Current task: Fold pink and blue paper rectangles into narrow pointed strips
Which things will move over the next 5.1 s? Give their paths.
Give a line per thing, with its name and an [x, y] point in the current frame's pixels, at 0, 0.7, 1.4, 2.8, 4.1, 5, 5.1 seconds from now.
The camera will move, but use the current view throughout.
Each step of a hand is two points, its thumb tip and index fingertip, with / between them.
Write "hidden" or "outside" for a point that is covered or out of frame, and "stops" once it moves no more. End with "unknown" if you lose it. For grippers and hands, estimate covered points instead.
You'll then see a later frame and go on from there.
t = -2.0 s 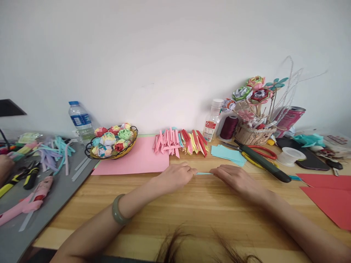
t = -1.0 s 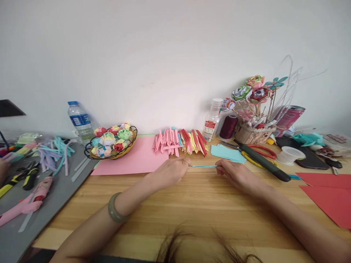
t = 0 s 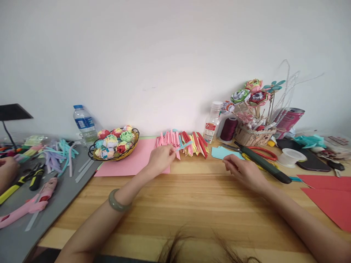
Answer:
narrow folded blue paper strip: [184, 146] [176, 138] hidden hidden hidden hidden hidden
light blue paper rectangle: [226, 153] [225, 153] [225, 151] [202, 179] [200, 177] stops
left hand: [172, 153]/[174, 156] [177, 144]/[176, 154] [193, 172]/[192, 175] [194, 185]/[194, 187] [188, 177]/[187, 175] [193, 178]/[197, 176] [192, 178]/[196, 173]
right hand: [225, 162]/[224, 164] [226, 161]/[223, 155] [232, 157]/[230, 157] [212, 184]/[210, 188] [212, 176]/[209, 173] [210, 178]/[210, 176] [210, 177]/[209, 173]

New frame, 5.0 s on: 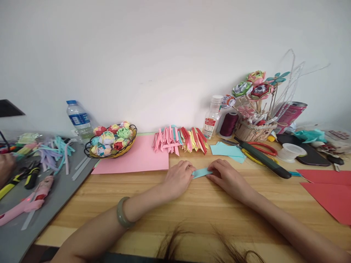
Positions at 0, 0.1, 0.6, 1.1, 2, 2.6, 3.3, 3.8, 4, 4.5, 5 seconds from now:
light blue paper rectangle: [201, 172] [201, 172] [200, 173] [199, 168] [201, 164] stops
left hand: [192, 174]/[196, 172] [192, 174]/[195, 170] [190, 175]/[194, 174] [191, 169]/[194, 168] [197, 165]/[194, 162] [193, 160]/[192, 163] [192, 161]/[191, 160] stops
right hand: [209, 174]/[210, 173] [209, 173]/[208, 169] [205, 173]/[206, 171] [207, 166]/[207, 162] [210, 165]/[209, 161] [210, 164]/[211, 167] [212, 163]/[213, 170] stops

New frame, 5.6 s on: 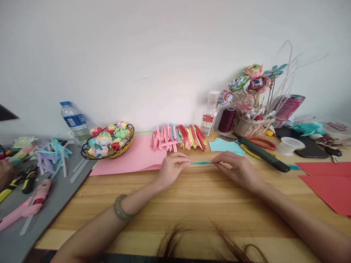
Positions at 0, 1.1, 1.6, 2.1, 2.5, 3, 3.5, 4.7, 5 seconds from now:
light blue paper rectangle: [201, 163] [205, 168] [206, 167] [205, 168] [204, 168] [204, 168] [204, 168] [195, 174] [194, 174]
left hand: [190, 162]/[192, 162] [198, 178]/[203, 176] [194, 177]/[203, 176] [192, 176]/[202, 176] [193, 176]/[203, 176] [194, 177]/[203, 176] [193, 178]/[202, 176] [185, 185]/[190, 182] [185, 184]/[189, 181]
right hand: [216, 162]/[212, 165] [214, 171]/[207, 169] [221, 164]/[207, 161] [215, 167]/[205, 164] [214, 167]/[206, 166] [215, 166]/[205, 166] [216, 164]/[207, 164] [202, 173]/[196, 169] [202, 174]/[198, 172]

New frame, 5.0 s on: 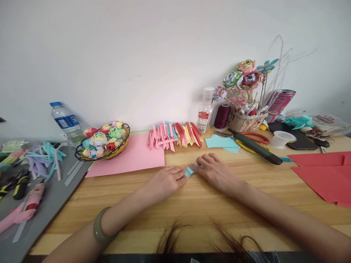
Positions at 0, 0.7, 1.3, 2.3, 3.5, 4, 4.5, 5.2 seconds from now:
light blue paper rectangle: [191, 171] [196, 168] [195, 165] [199, 161] [206, 169] [207, 169] [206, 170] [204, 170]
left hand: [183, 181]/[187, 178] [183, 182]/[186, 179] [185, 183]/[187, 183] [193, 182]/[199, 177] [199, 185]/[198, 186] [201, 188]/[203, 185] [198, 188]/[203, 181] [195, 185]/[200, 178]
right hand: [199, 170]/[195, 169] [212, 161]/[208, 160] [205, 168]/[199, 163] [212, 169]/[201, 170] [211, 177]/[209, 181] [211, 176]/[211, 181] [209, 175]/[211, 180] [210, 174]/[207, 176]

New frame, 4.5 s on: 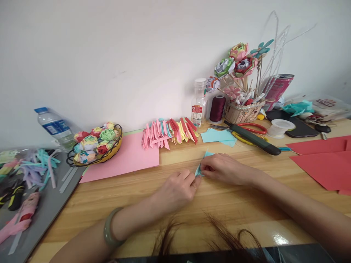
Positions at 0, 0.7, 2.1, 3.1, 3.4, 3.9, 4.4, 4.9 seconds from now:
light blue paper rectangle: [201, 166] [200, 166] [203, 181] [203, 184] [203, 182] [203, 181] [197, 180] [194, 164]
left hand: [194, 185]/[199, 177] [191, 182]/[196, 175] [188, 175]/[192, 170] [189, 175]/[193, 169] [189, 175]/[193, 170] [189, 176]/[193, 170] [185, 174]/[192, 167] [190, 178]/[188, 177]
right hand: [205, 171]/[207, 176] [206, 170]/[203, 172] [199, 164]/[195, 165] [198, 169]/[196, 170] [199, 168]/[194, 169] [205, 170]/[200, 173] [208, 181]/[208, 187] [202, 171]/[198, 174]

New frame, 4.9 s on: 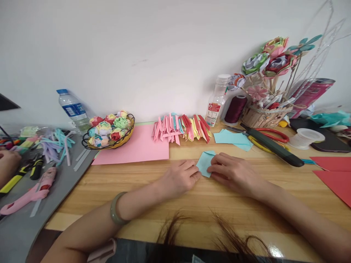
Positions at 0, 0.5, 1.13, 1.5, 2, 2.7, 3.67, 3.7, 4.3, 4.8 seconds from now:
light blue paper rectangle: [205, 164] [206, 162] [206, 162] [206, 163] [209, 171] [214, 183] [214, 185] [214, 185] [208, 168] [205, 166]
left hand: [200, 176]/[197, 175] [199, 178]/[197, 176] [202, 179]/[201, 176] [203, 176]/[198, 173] [199, 175]/[201, 172] [200, 175]/[201, 173] [196, 173]/[202, 172] [196, 173]/[202, 171] [195, 170]/[194, 170] [198, 172]/[192, 171]
right hand: [213, 172]/[209, 174] [210, 169]/[210, 175] [210, 169]/[211, 174] [214, 174]/[206, 177] [212, 170]/[205, 171] [210, 167]/[207, 168] [211, 172]/[206, 173] [212, 172]/[206, 174] [228, 163]/[223, 166] [218, 168]/[215, 169]

